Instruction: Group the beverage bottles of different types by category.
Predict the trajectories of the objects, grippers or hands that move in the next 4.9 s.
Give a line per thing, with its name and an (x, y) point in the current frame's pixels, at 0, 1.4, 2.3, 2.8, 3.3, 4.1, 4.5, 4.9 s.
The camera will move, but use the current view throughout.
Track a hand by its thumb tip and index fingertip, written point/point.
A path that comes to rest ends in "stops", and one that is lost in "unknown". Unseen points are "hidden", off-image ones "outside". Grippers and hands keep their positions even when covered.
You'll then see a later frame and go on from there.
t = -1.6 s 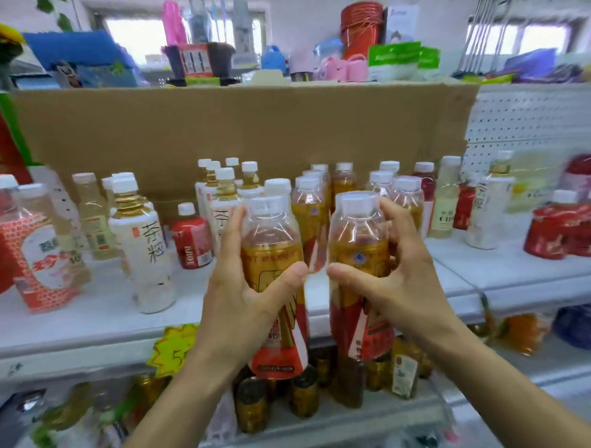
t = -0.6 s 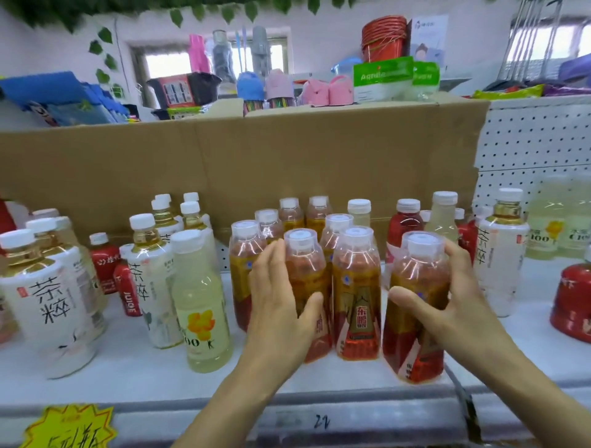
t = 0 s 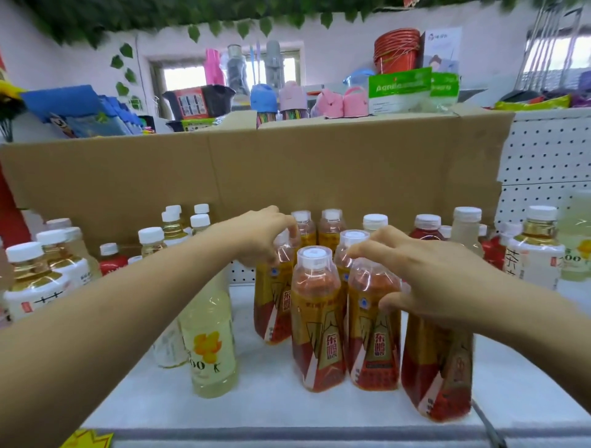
gold and red energy drink bottle: (318, 321) (300, 303) (301, 306) (301, 306) (301, 306) (301, 306) hidden hidden
gold and red energy drink bottle: (438, 344) (439, 339) (345, 314) stops
gold and red energy drink bottle: (374, 319) (341, 279) stops
gold and red energy drink bottle: (274, 288) (280, 304) (280, 304) (280, 304) (280, 304) hidden hidden hidden
pale yellow C100 lemon bottle: (209, 328) (209, 328) (209, 328) (207, 325) (257, 332) (514, 433) outside outside
pale yellow C100 lemon bottle: (375, 226) (375, 226) (376, 269) (420, 310) (424, 320) outside outside outside
left hand: (277, 260)/(295, 235) (315, 281)/(312, 225) (340, 294)/(321, 237) (212, 270)/(201, 252) (294, 348)/(233, 284) outside/(459, 346) outside outside
right hand: (370, 303)/(342, 250) (415, 305)/(411, 247) (368, 228)/(381, 219) (413, 255)/(411, 252) (394, 352)/(437, 282) outside outside outside

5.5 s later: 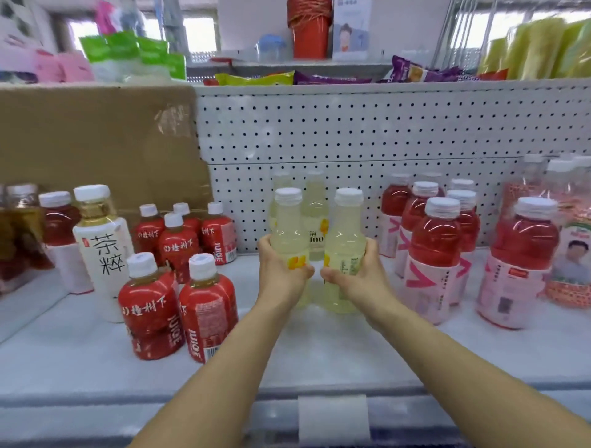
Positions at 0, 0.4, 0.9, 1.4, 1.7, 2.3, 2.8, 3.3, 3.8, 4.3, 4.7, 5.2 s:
pale yellow C100 lemon bottle: (290, 248) (286, 227) (274, 229) stops
pale yellow C100 lemon bottle: (344, 249) (330, 226) stops
small red hawthorn juice bottle: (151, 308) (151, 308) (151, 308) (176, 276) (157, 268) stops
small red hawthorn juice bottle: (208, 309) (208, 309) (208, 309) (222, 266) (201, 260) stops
white-label tea bottle: (105, 254) (105, 254) (105, 254) (105, 254) (108, 253) (39, 266) (22, 268) outside (57, 275) (49, 276) (86, 275) (208, 293)
pale yellow C100 lemon bottle: (99, 233) (99, 233) (99, 233) (99, 233) (99, 233) (99, 233) (103, 240) (91, 279) (279, 252) (284, 247) stops
red vitamin water bottle with pink label: (66, 242) (66, 242) (66, 242) (66, 242) (66, 242) (66, 242) (66, 242) (66, 242) (66, 242) (66, 242) (68, 243) (62, 281)
left hand: (311, 270)/(282, 238) (311, 248)/(275, 224) (155, 300)/(139, 247) (167, 303)/(166, 240) (132, 257)/(76, 210) (70, 278)/(13, 222) (40, 283)/outside (22, 285)/outside (83, 282)/(36, 223) (43, 251)/(14, 236) (95, 254)/(78, 232) (99, 295)/(119, 261)
right hand: (320, 272)/(348, 242) (311, 251)/(336, 226) (201, 331)/(217, 248) (195, 292)/(217, 238) (157, 295)/(216, 219) (138, 254)/(187, 201) (62, 196)/(114, 177) (50, 229)/(77, 221) (258, 209)/(284, 197) outside/(72, 214) (41, 306)/(77, 266) (167, 310)/(203, 283)

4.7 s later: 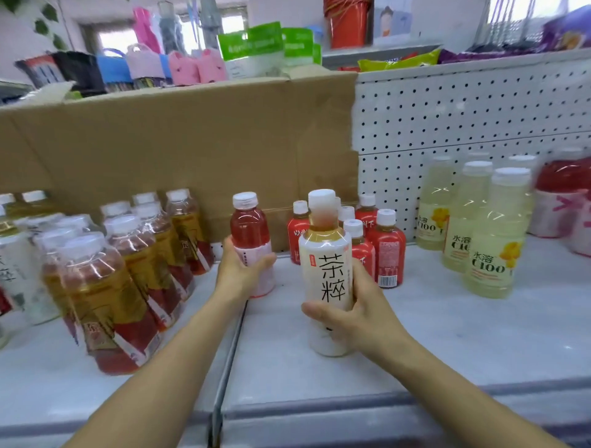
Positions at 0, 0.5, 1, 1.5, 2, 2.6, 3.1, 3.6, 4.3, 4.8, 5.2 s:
white-label tea bottle: (327, 273) (513, 280) outside outside outside outside outside outside outside outside outside
red vitamin water bottle with pink label: (251, 245) (414, 275) outside outside outside hidden hidden hidden hidden hidden hidden
left hand: (277, 254)/(246, 234) (431, 288)/(392, 254) outside outside outside/(583, 288) outside outside outside outside outside outside
right hand: (305, 307)/(323, 264) (486, 300)/(505, 269) outside outside outside outside outside outside outside outside outside

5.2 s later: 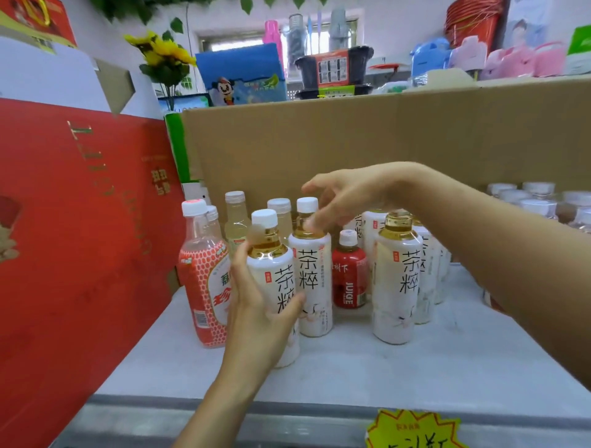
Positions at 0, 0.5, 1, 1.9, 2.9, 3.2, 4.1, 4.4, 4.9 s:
white-label tea bottle: (273, 286) (269, 284) (253, 293) (162, 297) (339, 272) stops
white-label tea bottle: (311, 268) (351, 292) (379, 295) (384, 291) stops
red patterned lychee soda bottle: (206, 274) (206, 274) (206, 274) (243, 278) (461, 237) (444, 238) (348, 333) (407, 367) outside
pale C100 bottle with orange stripe: (215, 229) (215, 229) (215, 229) (215, 229) (215, 229) (215, 229) (222, 273) (249, 299) outside
left hand: (304, 297)/(255, 235) (300, 295)/(250, 237) (285, 298)/(230, 245) (195, 303)/(137, 254) (359, 264)/(322, 221) (329, 255)/(317, 225) (246, 273)/(220, 257) (278, 301)/(252, 268) outside
right hand: (306, 229)/(303, 198) (330, 228)/(351, 235) (357, 225)/(366, 210) (211, 288)/(239, 262) (408, 230)/(453, 199) (407, 256)/(447, 216) (302, 332)/(348, 289) (368, 365)/(403, 314) outside

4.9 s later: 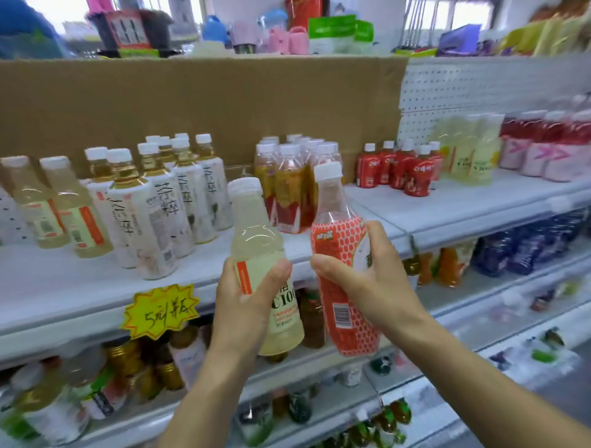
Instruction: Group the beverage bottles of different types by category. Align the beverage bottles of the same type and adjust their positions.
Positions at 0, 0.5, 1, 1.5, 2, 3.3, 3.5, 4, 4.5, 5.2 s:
red vitamin water bottle with pink label: hidden hidden hidden (570, 147) (570, 147) (556, 144) stops
red patterned lychee soda bottle: (342, 263) (530, 228) outside outside outside outside stops
pale C100 bottle with orange stripe: (264, 268) (462, 217) (515, 153) (509, 150) (510, 143) (501, 146) stops
red vitamin water bottle with pink label: hidden hidden hidden hidden (584, 140) (574, 140) stops
left hand: (293, 262)/(269, 249) (490, 210)/(459, 206) (543, 146)/(512, 144) (532, 148)/(509, 141) (535, 141)/(510, 131) (573, 165)/(536, 138) outside/(564, 151) (536, 315)/(503, 302) outside (60, 399)/(58, 381)
right hand: (311, 257)/(339, 233) (506, 218)/(527, 206) (589, 153)/(589, 147) outside outside (578, 158)/(577, 136) outside/(587, 147) (546, 315)/(514, 304) outside (121, 391)/(108, 387)

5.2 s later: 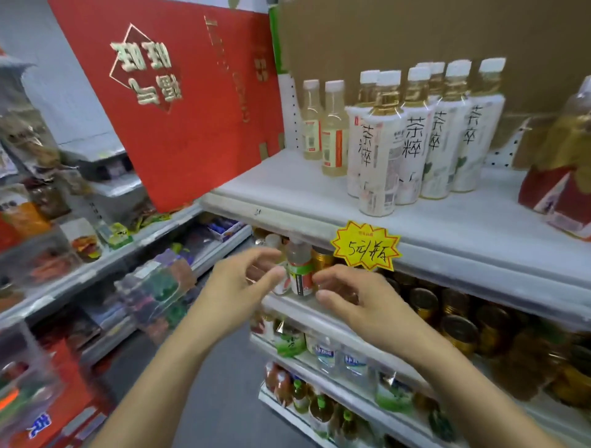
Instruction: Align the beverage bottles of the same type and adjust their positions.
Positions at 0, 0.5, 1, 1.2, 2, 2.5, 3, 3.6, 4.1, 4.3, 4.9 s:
pale C100 bottle with orange stripe: (313, 120) (313, 120) (310, 121) (311, 123) (258, 155) (431, 431) hidden hidden hidden hidden hidden
pale C100 bottle with orange stripe: (335, 129) (335, 129) (340, 136) (337, 137) (305, 170) outside hidden hidden hidden hidden hidden
left hand: (284, 271)/(287, 257) (282, 153)/(287, 145) (324, 131)/(309, 126) (324, 133)/(312, 125) (272, 153)/(271, 151) outside/(451, 398) unknown
right hand: (317, 292)/(310, 283) (283, 160)/(297, 138) (316, 141)/(351, 132) (314, 142)/(343, 135) (278, 166)/(307, 162) outside unknown

